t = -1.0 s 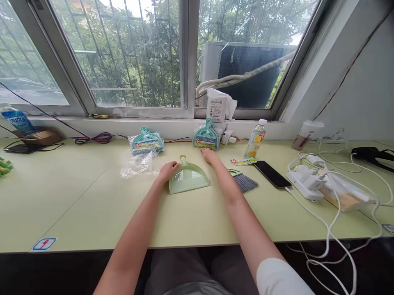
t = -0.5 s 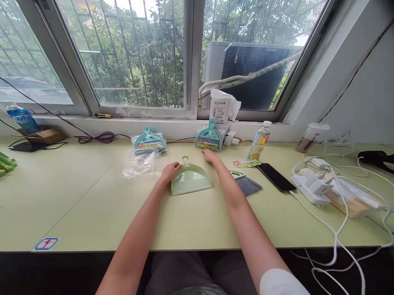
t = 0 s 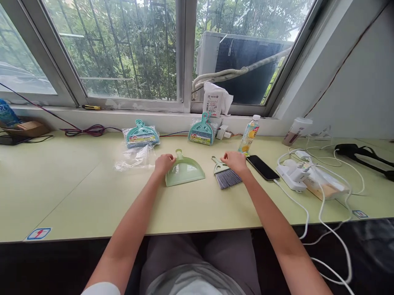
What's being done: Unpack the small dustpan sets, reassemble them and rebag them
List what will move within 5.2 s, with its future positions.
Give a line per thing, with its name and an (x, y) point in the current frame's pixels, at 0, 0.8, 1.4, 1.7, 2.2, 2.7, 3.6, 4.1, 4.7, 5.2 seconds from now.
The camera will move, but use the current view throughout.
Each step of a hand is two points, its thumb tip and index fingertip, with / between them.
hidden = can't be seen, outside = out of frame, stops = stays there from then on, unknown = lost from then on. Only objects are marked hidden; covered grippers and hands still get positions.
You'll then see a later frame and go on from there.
green dustpan: (183, 170) (196, 172) (216, 178) (213, 179) (214, 178) (208, 170) (189, 152) (197, 153) (199, 154) (204, 154)
green brush with grey bristles: (225, 174) (225, 172) (221, 179) (216, 180) (217, 179) (209, 172) (191, 154) (198, 155) (201, 157) (207, 156)
yellow-green label card: (246, 155) (246, 155) (246, 155) (246, 155) (246, 155) (246, 155) (223, 160) (203, 158) (207, 159) (211, 158)
left hand: (175, 158)/(174, 162) (184, 162)/(182, 167) (196, 168)/(203, 164) (196, 169)/(202, 168) (195, 170)/(199, 172) (206, 163)/(205, 156) (186, 156)/(182, 149) (195, 154)/(194, 152) (200, 165)/(195, 151) (150, 156)/(147, 152)
right hand: (221, 158)/(225, 160) (222, 161)/(223, 162) (212, 170)/(214, 169) (207, 170)/(209, 171) (207, 173)/(209, 173) (208, 159)/(210, 158) (220, 161)/(221, 161) (199, 165)/(198, 156) (209, 159)/(205, 158) (213, 159)/(213, 158)

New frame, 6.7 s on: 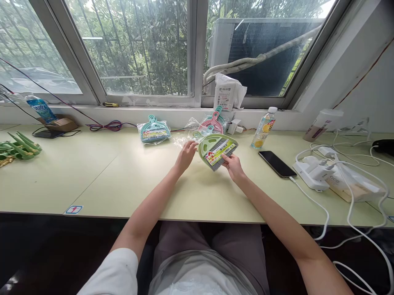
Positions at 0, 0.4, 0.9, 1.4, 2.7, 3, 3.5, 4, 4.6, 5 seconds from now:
green dustpan: (215, 150) (217, 142) (217, 142) (218, 141) (211, 141) (209, 142) (214, 145) (211, 142) (218, 142) (217, 142)
green brush with grey bristles: (217, 152) (220, 145) (219, 144) (220, 143) (212, 145) (211, 145) (215, 148) (212, 144) (220, 145) (219, 145)
clear plastic bag: (188, 134) (182, 132) (205, 133) (207, 130) (206, 139) (206, 140) (211, 143) (210, 141) (219, 145) (218, 144)
left hand: (196, 149)/(200, 145) (192, 140)/(176, 131) (209, 149)/(211, 146) (213, 152)/(212, 143) (205, 150)/(205, 146) (205, 151)/(204, 146) (210, 154)/(206, 147) (206, 152)/(203, 144) (213, 154)/(210, 147) (212, 154)/(211, 148)

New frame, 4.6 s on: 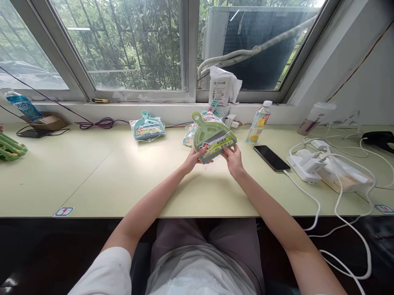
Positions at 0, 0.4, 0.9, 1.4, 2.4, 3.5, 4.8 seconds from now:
green dustpan: (212, 138) (211, 137) (211, 137) (215, 140) (213, 136) (201, 137) (207, 150)
green brush with grey bristles: (214, 141) (213, 141) (213, 140) (216, 144) (214, 139) (203, 139) (209, 152)
yellow-green label card: (216, 146) (216, 146) (215, 146) (217, 152) (216, 145) (205, 143) (210, 154)
clear plastic bag: (212, 140) (211, 140) (211, 140) (215, 144) (213, 142) (202, 141) (209, 152)
left hand: (207, 150)/(205, 143) (207, 150)/(205, 144) (207, 150)/(204, 142) (211, 153)/(209, 146) (207, 148)/(207, 139) (195, 148)/(196, 143) (202, 156)/(205, 152)
right hand: (223, 145)/(227, 142) (221, 146)/(226, 142) (219, 146)/(224, 142) (230, 142)/(228, 144) (218, 148)/(220, 143) (228, 146)/(225, 139) (226, 145)/(224, 147)

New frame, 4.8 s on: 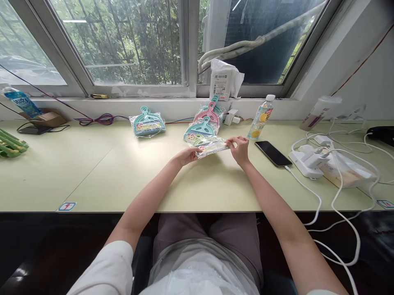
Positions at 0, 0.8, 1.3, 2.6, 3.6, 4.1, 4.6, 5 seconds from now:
green dustpan: (208, 146) (214, 137) (217, 133) (205, 137) (178, 136) (149, 124) (146, 121) (146, 119)
green brush with grey bristles: (209, 147) (214, 140) (217, 135) (205, 140) (179, 138) (149, 126) (146, 123) (148, 120)
yellow-green label card: (211, 150) (214, 145) (216, 140) (205, 146) (178, 143) (149, 129) (149, 126) (150, 124)
clear plastic bag: (210, 147) (214, 139) (217, 135) (205, 139) (178, 136) (149, 124) (146, 121) (146, 119)
left hand: (203, 152)/(205, 147) (210, 152)/(198, 129) (205, 144)/(207, 144) (195, 146)/(194, 142) (138, 132)/(136, 131) (136, 132)/(135, 131) (151, 134)/(155, 131) (145, 133)/(150, 125)
right hand: (227, 141)/(225, 143) (226, 143)/(230, 139) (227, 142)/(231, 139) (216, 147)/(218, 142) (190, 143)/(192, 138) (161, 128)/(162, 125) (162, 125)/(164, 123) (161, 124)/(165, 124)

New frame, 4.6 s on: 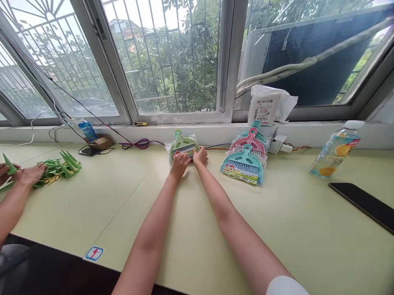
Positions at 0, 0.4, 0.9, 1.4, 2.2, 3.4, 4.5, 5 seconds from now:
green dustpan: (183, 148) (183, 145) (182, 143) (184, 145) (184, 149) (189, 157) stops
green brush with grey bristles: (183, 150) (184, 147) (183, 145) (185, 147) (184, 151) (189, 160) stops
yellow-green label card: (186, 153) (186, 150) (185, 147) (187, 150) (185, 156) (190, 164) stops
clear plastic bag: (183, 148) (183, 145) (182, 143) (184, 145) (184, 149) (189, 157) stops
teal dustpan: (243, 166) (243, 166) (243, 166) (243, 166) (254, 166) (279, 184) (284, 192) (285, 203)
teal brush with blue bristles: (243, 168) (243, 168) (243, 168) (243, 168) (245, 166) (261, 178) (270, 185) (272, 195)
yellow-green label card: (240, 175) (240, 175) (240, 175) (240, 175) (244, 174) (271, 191) (283, 191) (284, 199)
clear plastic bag: (243, 167) (243, 167) (243, 167) (243, 167) (246, 165) (265, 184) (270, 189) (248, 195)
left hand: (186, 161)/(190, 158) (180, 159)/(184, 151) (179, 155)/(184, 147) (188, 156)/(190, 145) (190, 161)/(193, 151) (245, 176)/(240, 174) (230, 165)/(231, 169) (228, 168)/(226, 169)
right hand: (196, 151)/(199, 148) (196, 150)/(199, 149) (203, 173)/(201, 167) (262, 171)/(267, 166) (259, 171)/(264, 165) (279, 183)/(273, 183) (282, 185)/(282, 177) (282, 191)/(278, 180)

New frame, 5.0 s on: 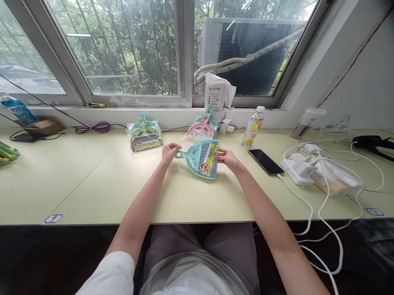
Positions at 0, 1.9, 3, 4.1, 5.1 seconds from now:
teal dustpan: (201, 158) (203, 161) (203, 162) (218, 166) (210, 160)
teal brush with blue bristles: (204, 159) hidden (229, 165) (222, 167) (212, 163)
yellow-green label card: (209, 160) (244, 156) stops
clear plastic bag: (188, 161) (162, 154) stops
left hand: (179, 144)/(179, 146) (192, 152)/(193, 155) (189, 157)/(189, 161) (200, 165)/(203, 163) (206, 161)/(206, 156)

